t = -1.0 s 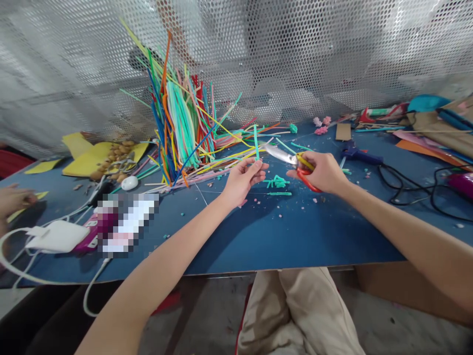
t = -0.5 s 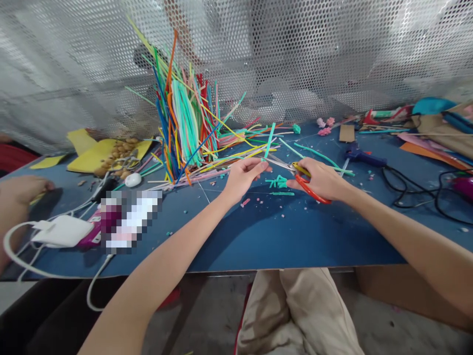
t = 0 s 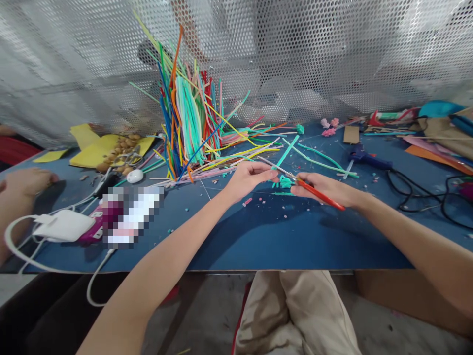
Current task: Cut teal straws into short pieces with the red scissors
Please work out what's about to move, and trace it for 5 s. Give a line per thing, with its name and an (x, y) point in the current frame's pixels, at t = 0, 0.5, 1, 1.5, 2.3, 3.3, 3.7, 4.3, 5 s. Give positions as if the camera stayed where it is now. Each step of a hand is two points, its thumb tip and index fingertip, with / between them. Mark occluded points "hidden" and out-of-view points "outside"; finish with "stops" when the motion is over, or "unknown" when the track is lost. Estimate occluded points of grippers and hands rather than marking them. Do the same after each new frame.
red and yellow scissors: (302, 182) (301, 184) (303, 184) (300, 182) hidden (315, 164) stops
teal pipe cleaner: (287, 152) (287, 154) (281, 154) hidden hidden (287, 159) (306, 147) (300, 151) (306, 151)
left hand: (279, 174)/(278, 177) (280, 176)/(280, 177) (279, 177)/(279, 178) (279, 174)/(278, 176) (257, 163)/(256, 167) (269, 171)/(267, 171) (265, 178)/(261, 179) (225, 162)/(231, 147) (273, 177)/(276, 177)

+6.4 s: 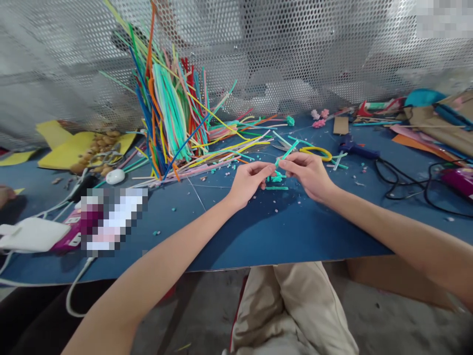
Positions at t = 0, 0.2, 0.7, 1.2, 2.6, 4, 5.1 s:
teal pipe cleaner: (287, 153) (285, 152) (284, 155) (282, 154) (290, 160) (282, 165) (262, 145)
left hand: (277, 166)/(277, 171) (277, 168)/(277, 172) (282, 171)/(282, 179) (285, 172)/(285, 182) (284, 181)/(278, 183) (280, 173)/(275, 181) (259, 156)/(258, 165)
right hand: (279, 163)/(282, 167) (280, 164)/(281, 167) (280, 168)/(285, 172) (280, 165)/(281, 169) (283, 169)/(283, 170) (291, 153)/(286, 161) (307, 161)/(313, 160)

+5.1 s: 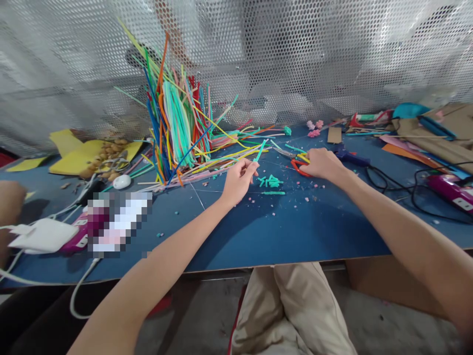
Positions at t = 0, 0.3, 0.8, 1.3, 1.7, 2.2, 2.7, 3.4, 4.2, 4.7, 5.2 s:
red and yellow scissors: (297, 160) (304, 147) (288, 175) (281, 179) (280, 180) (292, 159) (298, 153) (271, 184) (297, 154) (302, 159) (304, 160)
left hand: (258, 163)/(257, 170) (253, 159)/(255, 165) (257, 161)/(256, 169) (259, 165)/(258, 174) (259, 165)/(258, 173) (265, 172)/(262, 178) (229, 161)/(232, 159) (230, 167)/(231, 165) (263, 171)/(261, 170) (265, 176)/(263, 176) (275, 185)/(271, 183)
right hand: (303, 167)/(308, 167) (297, 157)/(310, 157) (278, 187)/(291, 180) (272, 194)/(285, 188) (275, 194)/(285, 187) (280, 172)/(292, 171) (286, 165)/(298, 165) (274, 199)/(278, 181) (288, 162)/(299, 164) (300, 160)/(303, 157) (278, 179)/(278, 181)

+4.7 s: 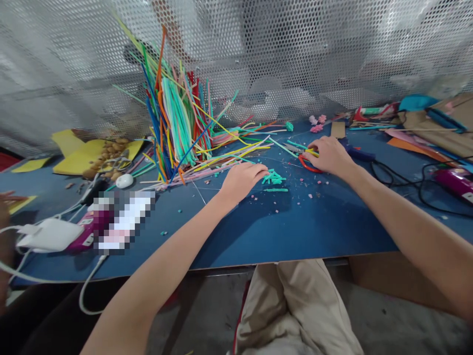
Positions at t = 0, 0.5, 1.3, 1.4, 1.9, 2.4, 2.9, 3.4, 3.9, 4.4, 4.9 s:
left hand: (267, 173)/(265, 173) (278, 182)/(274, 180) (273, 177)/(266, 176) (271, 176)/(264, 175) (271, 177)/(264, 177) (269, 177)/(262, 177) stops
right hand: (302, 156)/(306, 153) (280, 176)/(281, 178) (302, 179)/(305, 181) (304, 177)/(308, 181) (320, 184)/(321, 187) (327, 180)/(324, 182) (318, 182)/(317, 185) (310, 197)/(305, 196) (327, 187)/(319, 186) (332, 186)/(330, 187) (328, 160)/(328, 163)

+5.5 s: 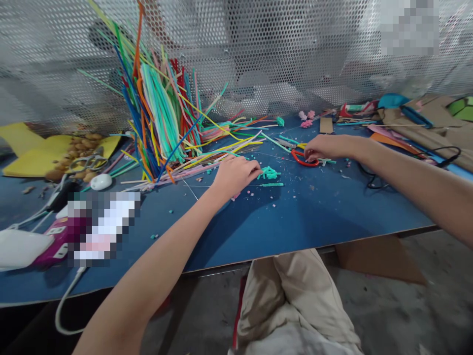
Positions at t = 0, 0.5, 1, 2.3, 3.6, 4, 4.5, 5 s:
red and yellow scissors: (299, 152) (299, 152) (299, 152) (299, 152) (299, 152) (302, 150) (313, 118) (333, 162)
left hand: (260, 171)/(255, 171) (260, 170)/(254, 170) (261, 171)/(255, 171) (261, 170)/(255, 172) (259, 170)/(255, 172) (258, 166)/(255, 167) (261, 162)/(259, 167) (263, 166)/(265, 168)
right hand: (306, 161)/(309, 162) (305, 161)/(306, 161) (307, 159)/(311, 159) (340, 157)/(343, 159) (303, 134)/(304, 126) (305, 157)/(307, 151) (301, 128)/(311, 139) (308, 182)/(321, 190)

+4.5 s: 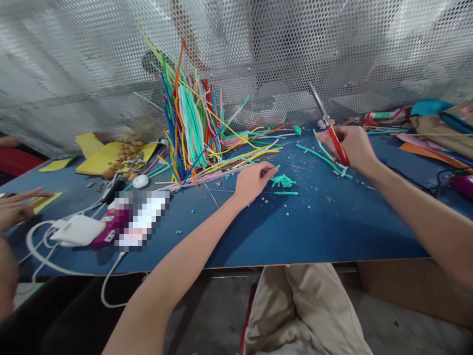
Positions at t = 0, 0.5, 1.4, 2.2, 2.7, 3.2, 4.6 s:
red and yellow scissors: (330, 130) (349, 174) (315, 153) (314, 152) (311, 155) (309, 158) (302, 179)
teal pipe cleaner: hidden hidden (291, 165) (291, 168) (289, 170) (289, 170) (277, 162)
left hand: (277, 170)/(275, 175) (279, 174)/(281, 176) (280, 179)/(280, 178) (272, 173)/(274, 171) (285, 176)/(285, 177) (291, 174)/(293, 185) (277, 168)/(280, 175)
right hand: (319, 138)/(330, 148) (324, 192)/(339, 202) (292, 166)/(305, 162) (293, 167)/(303, 162) (290, 171)/(299, 167) (289, 173)/(298, 169) (287, 188)/(304, 183)

